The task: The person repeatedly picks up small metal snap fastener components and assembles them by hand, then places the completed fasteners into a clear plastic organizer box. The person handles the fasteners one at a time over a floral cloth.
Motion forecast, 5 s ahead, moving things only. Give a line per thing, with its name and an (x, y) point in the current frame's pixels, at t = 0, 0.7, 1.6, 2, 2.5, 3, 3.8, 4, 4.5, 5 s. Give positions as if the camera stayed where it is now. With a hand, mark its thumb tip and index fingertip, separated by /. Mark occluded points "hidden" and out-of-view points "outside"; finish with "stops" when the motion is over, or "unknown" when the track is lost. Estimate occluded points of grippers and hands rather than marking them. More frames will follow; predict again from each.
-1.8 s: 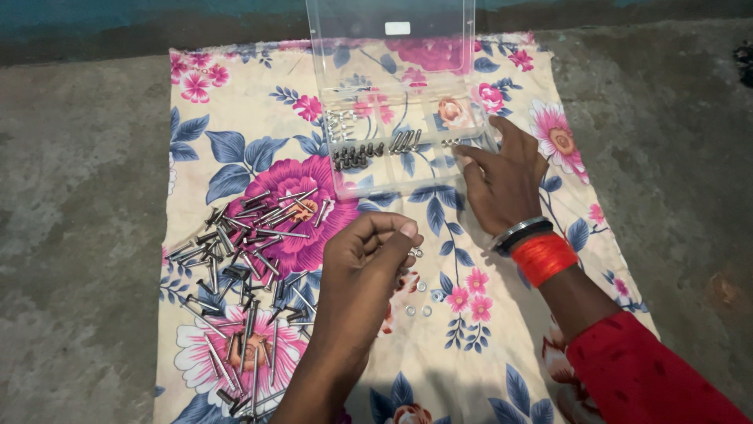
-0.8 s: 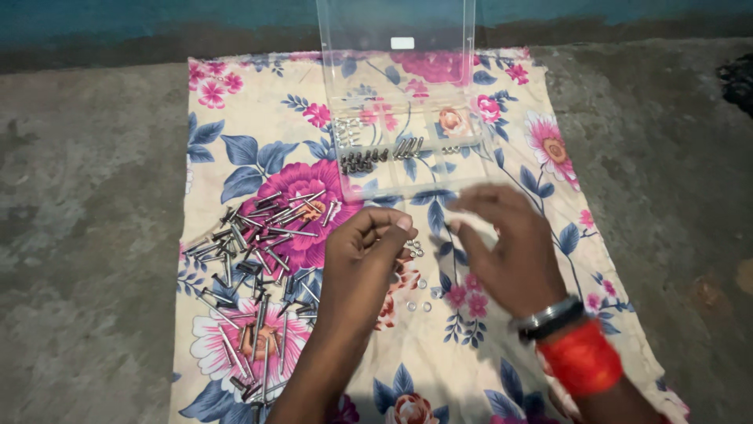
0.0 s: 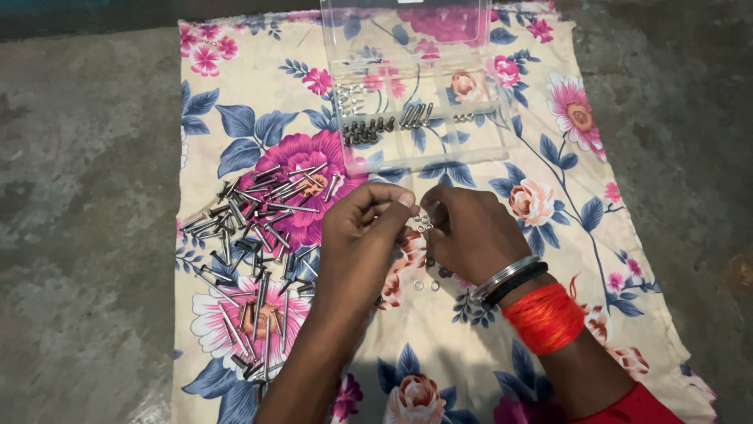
small silver metal fastener: (424, 221) (424, 221) (424, 221) (421, 221) (424, 211) (422, 204) (411, 203) stops
right hand: (430, 231)/(428, 206) (417, 238)/(420, 216) (431, 232)/(426, 215) (433, 233)/(428, 207) (430, 217)/(431, 194) (415, 207)/(425, 191) (423, 204)/(417, 187) (423, 205)/(413, 186) (434, 199)/(414, 181) (432, 204)/(417, 188)

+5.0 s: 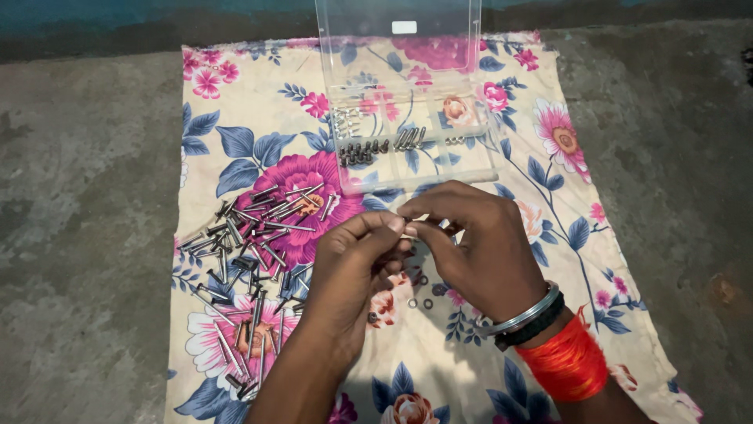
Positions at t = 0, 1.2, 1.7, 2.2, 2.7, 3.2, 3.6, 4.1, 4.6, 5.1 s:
small silver metal fastener: (405, 221) (406, 214) (405, 213) (406, 210) (408, 208) (413, 203) (407, 209) (402, 217) stops
left hand: (396, 225)/(403, 229) (401, 223)/(407, 222) (397, 221)/(404, 221) (394, 217)/(404, 217) (398, 219)/(408, 214) (405, 224)/(411, 210) (398, 221)/(405, 218) (395, 219)/(392, 209) stops
right hand: (420, 225)/(406, 209) (424, 216)/(408, 202) (415, 218)/(410, 201) (423, 215)/(410, 196) (425, 210)/(412, 194) (425, 206)/(416, 192) (424, 214)/(411, 195) (415, 219)/(410, 205) stops

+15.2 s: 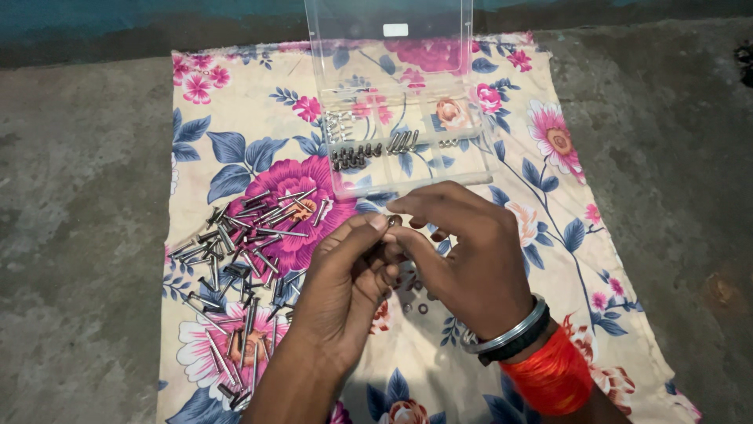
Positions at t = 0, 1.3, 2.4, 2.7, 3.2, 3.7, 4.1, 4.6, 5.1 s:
small silver metal fastener: (395, 220) (392, 220) (394, 223) (393, 224) (392, 223) (393, 224) (395, 224) (394, 223) (428, 187)
right hand: (400, 230)/(393, 204) (400, 229)/(394, 205) (401, 231)/(392, 207) (400, 231)/(391, 208) (400, 231)/(391, 209) (399, 233)/(391, 211) (399, 233)/(391, 212) (403, 232)/(391, 205) (434, 197)/(432, 180)

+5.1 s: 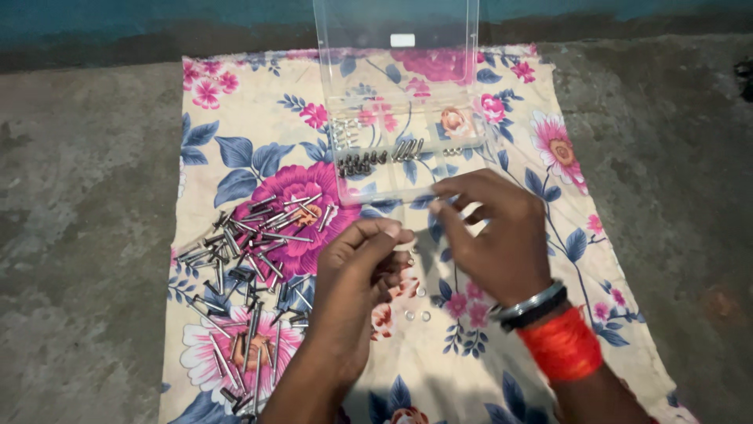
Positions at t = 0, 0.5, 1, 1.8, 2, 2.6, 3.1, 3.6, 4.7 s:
small silver metal fastener: (434, 198) (464, 161) (463, 156) (463, 153) (459, 151) (466, 154) stops
left hand: (395, 229)/(403, 237) (402, 237)/(409, 237) (396, 234)/(408, 241) (390, 229)/(405, 239) (390, 228)/(407, 238) (387, 225)/(405, 233) (385, 225)/(399, 237) (387, 226)/(401, 238) (404, 241)/(412, 227)
right hand: (438, 208)/(437, 191) (474, 171)/(468, 163) (475, 164)/(466, 159) (484, 178)/(473, 158) (481, 175)/(471, 155) (507, 190)/(501, 167) (431, 260)/(415, 243) (425, 258)/(421, 250) (410, 240)/(408, 230)

